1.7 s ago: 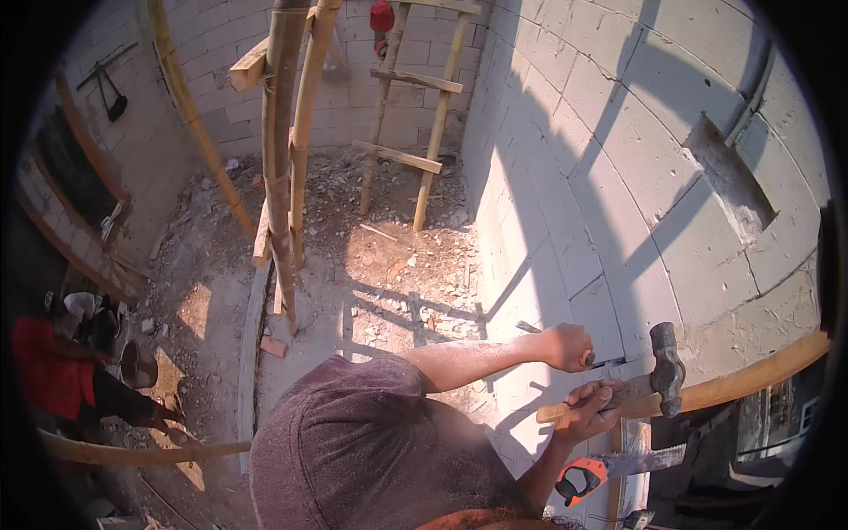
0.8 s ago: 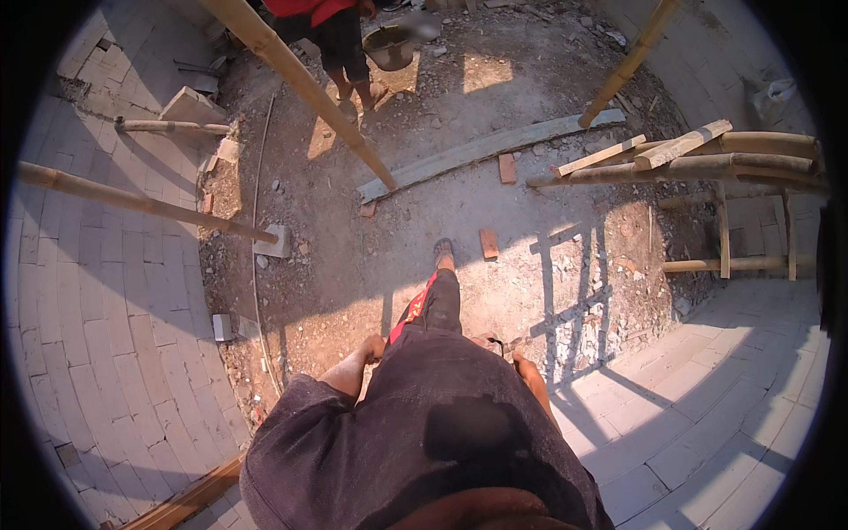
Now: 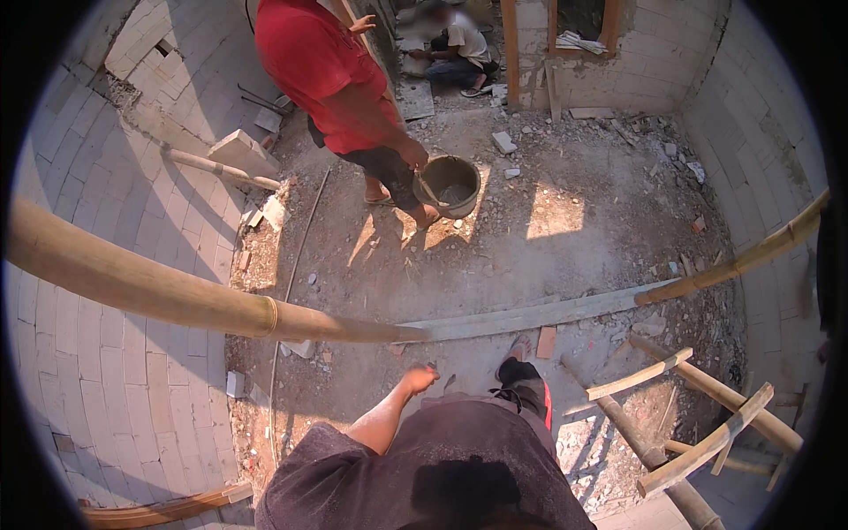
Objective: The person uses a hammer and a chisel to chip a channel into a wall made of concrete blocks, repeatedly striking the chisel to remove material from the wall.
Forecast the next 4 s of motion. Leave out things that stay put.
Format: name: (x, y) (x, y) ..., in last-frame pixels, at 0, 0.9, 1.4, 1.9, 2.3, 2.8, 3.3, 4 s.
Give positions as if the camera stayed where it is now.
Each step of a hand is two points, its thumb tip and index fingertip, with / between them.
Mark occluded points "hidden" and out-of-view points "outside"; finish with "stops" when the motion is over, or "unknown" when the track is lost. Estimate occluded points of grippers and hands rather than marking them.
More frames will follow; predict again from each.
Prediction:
ball-peen hammer with wooden handle: hidden hidden hidden (554, 126) (530, 126) (537, 140) (538, 135) (540, 144)
left hand: (437, 377)/(431, 383) (464, 287)/(458, 291) (464, 235)/(458, 241) (465, 215)/(466, 227) (464, 201)/(465, 206) (461, 190)/(462, 192) (466, 188)/(468, 191) (470, 189)/(468, 194)
right hand: (534, 428)/(532, 436) (586, 263)/(586, 272) (572, 194)/(577, 204) (542, 125)/(550, 132) (530, 127)/(537, 134) (536, 140)/(543, 148) (536, 136)/(543, 143) (537, 147)/(545, 155)

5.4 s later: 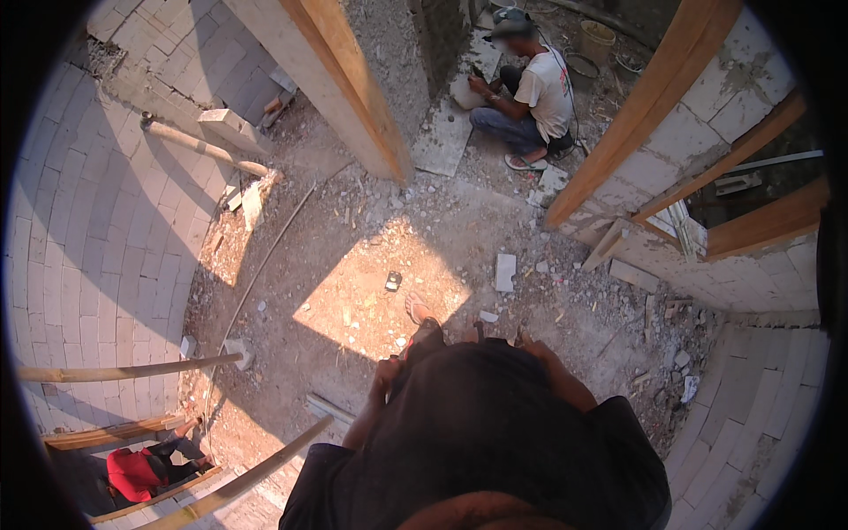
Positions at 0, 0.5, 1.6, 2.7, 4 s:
ball-peen hammer with wooden handle: (521, 338) (523, 337) (528, 342) (385, 435) hidden
steel chisel with orange grip: hidden hidden hidden (475, 254) (453, 486)
left hand: (404, 370)/(401, 367) (401, 364)/(400, 363) (402, 364)/(403, 361) (496, 272)/(489, 267) (444, 484)/(450, 482)
right hand: (512, 346)/(522, 341) (512, 350)/(523, 338) (519, 344)/(526, 350) (401, 427)/(396, 428) (361, 437)/(359, 430)

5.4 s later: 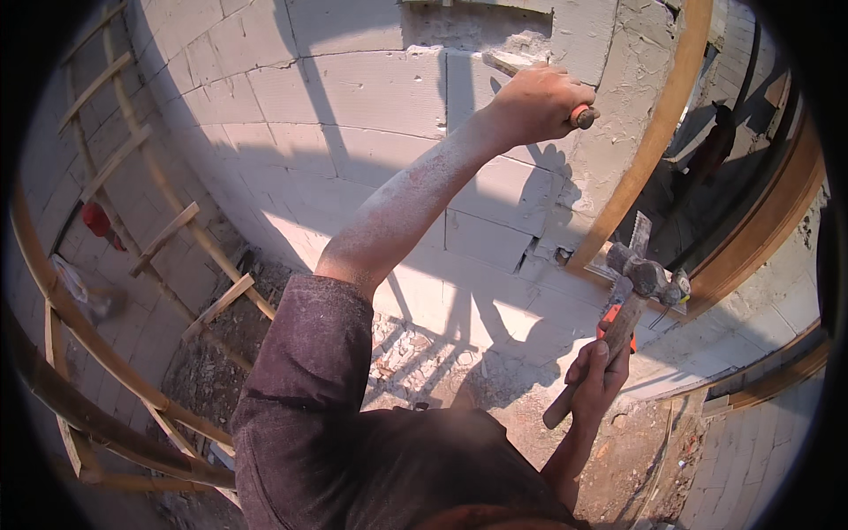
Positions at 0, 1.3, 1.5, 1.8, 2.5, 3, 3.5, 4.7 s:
ball-peen hammer with wooden handle: (617, 329) (609, 150) (625, 178) (652, 196) (592, 144) (640, 195) (647, 169) (632, 129)
steel chisel with orange grip: (546, 95) (532, 58) (536, 76) (534, 66) (517, 67) (566, 50) (567, 47) (562, 41)
left hand: (596, 120)/(575, 110) (570, 73)/(565, 66) (572, 91)/(564, 87) (571, 75)/(563, 77) (547, 81)/(544, 73) (590, 66)/(590, 62) (590, 62)/(589, 57) (593, 51)/(583, 46)
right hand: (604, 339)/(602, 323) (605, 165)/(589, 165) (598, 188)/(585, 180) (636, 199)/(618, 186) (587, 167)/(579, 167) (619, 200)/(606, 193) (622, 164)/(609, 164) (624, 136)/(612, 148)

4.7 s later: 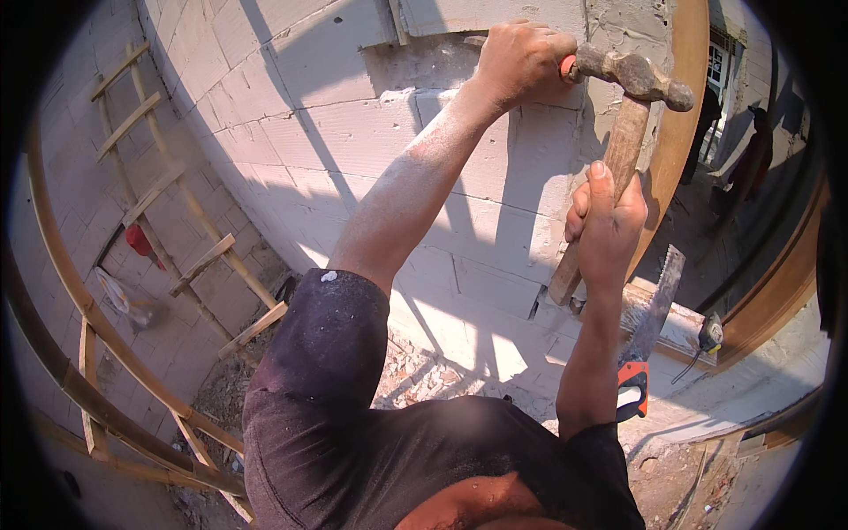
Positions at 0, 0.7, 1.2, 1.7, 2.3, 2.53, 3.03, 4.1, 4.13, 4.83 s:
ball-peen hammer with wooden handle: (620, 156) (613, 155) (595, 156) (590, 154) (626, 252) (594, 274) (513, 221) (516, 232) (515, 239) (575, 283)
steel chisel with orange grip: (530, 57) (522, 51) (515, 50) (515, 54) (479, 89) (474, 93) (451, 97) (466, 86) (465, 86) (477, 74)
left hand: (569, 61)/(555, 57) (549, 60)/(545, 52) (557, 59)/(541, 55) (555, 55)/(540, 53) (541, 119)/(509, 103) (525, 125)/(497, 107) (488, 126)/(461, 105) (499, 109)/(473, 89) (499, 108)/(474, 87) (524, 66)/(493, 76)
right hand: (608, 168)/(597, 185) (582, 169)/(575, 183) (581, 172)/(575, 183) (596, 173)/(586, 189) (608, 256)/(586, 255) (562, 282)/(555, 269) (463, 232)/(483, 236) (470, 238)/(484, 243) (473, 240)/(483, 245) (541, 274)/(546, 257)

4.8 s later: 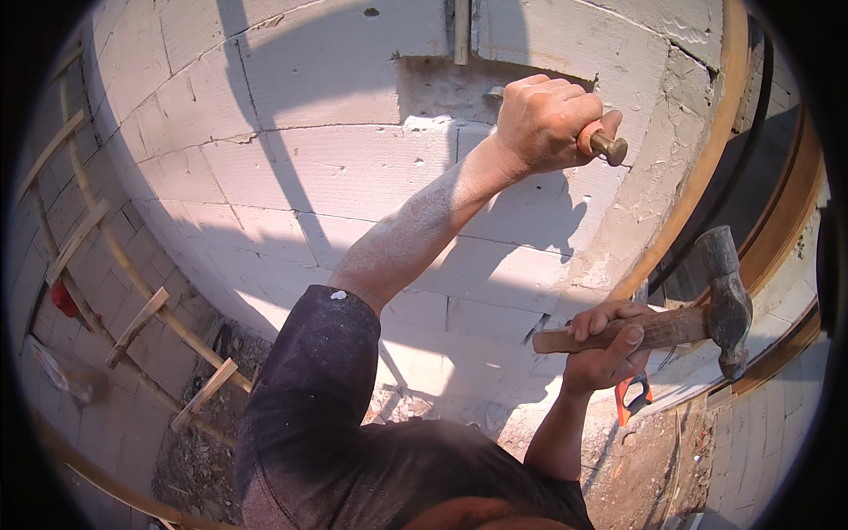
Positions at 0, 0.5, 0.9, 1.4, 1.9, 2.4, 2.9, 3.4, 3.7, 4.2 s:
ball-peen hammer with wooden handle: (662, 329) (689, 306) (627, 209) (597, 254) (660, 280) (674, 292) (629, 220) (655, 262) (675, 276) (626, 237)
steel chisel with orange grip: (562, 123) (571, 107) (560, 106) (528, 158) (557, 142) (558, 142) (550, 128) (528, 118) stops
left hand: (612, 128)/(583, 131) (609, 103)/(589, 109) (594, 106)/(575, 113) (554, 126)/(540, 143) (602, 144)/(587, 154) (603, 138)/(588, 150) (591, 123)/(577, 134) (569, 103)/(552, 117) stops
right hand: (643, 327)/(623, 307) (665, 293)/(646, 273) (624, 223)/(607, 233) (576, 276)/(574, 257) (643, 292)/(619, 281) (655, 300)/(634, 281) (623, 245)/(609, 255) (640, 274)/(618, 269) (651, 285)/(625, 269) (591, 242)/(581, 250)

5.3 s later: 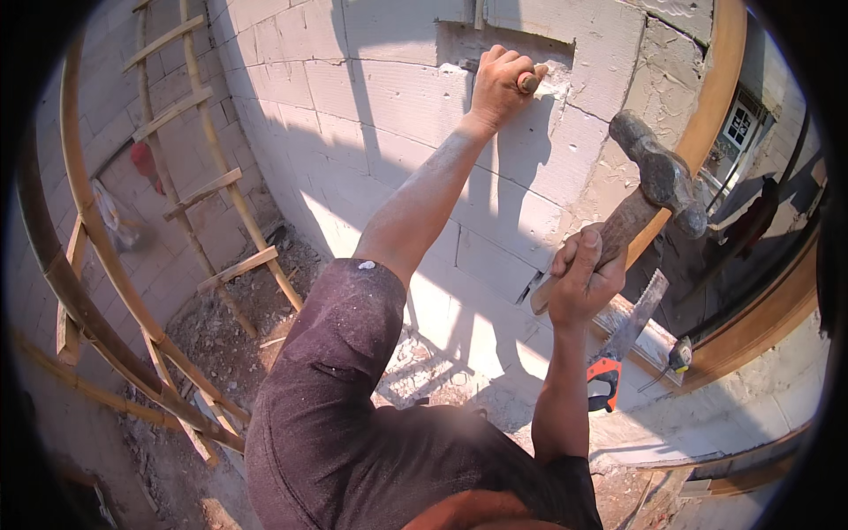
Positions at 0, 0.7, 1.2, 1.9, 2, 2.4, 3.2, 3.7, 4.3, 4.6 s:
ball-peen hammer with wooden handle: (620, 227) (596, 202) (570, 174) (547, 271) (534, 315) (487, 416) (526, 447) (491, 379) (454, 317) (425, 272)
steel chisel with orange grip: (506, 74) (505, 78) (506, 80) (375, 146) (381, 196) (384, 86) (506, 91) (489, 87) (478, 85) (475, 76)
left hand: (545, 71)/(525, 76) (543, 73)/(524, 80) (534, 72)/(519, 79) (367, 117)/(372, 140) (375, 164)/(377, 183) (403, 57)/(406, 80) (552, 101)/(525, 101) (521, 119)/(507, 95) (495, 119)/(485, 96) (492, 110)/(478, 88)
right hand: (591, 226)/(582, 230) (556, 193)/(552, 199) (531, 168)/(529, 176) (531, 281)/(527, 284) (522, 319)/(517, 326) (477, 420)/(472, 428) (516, 449)/(510, 459) (481, 380)/(476, 391) (434, 313)/(437, 324) (410, 247)/(439, 250)

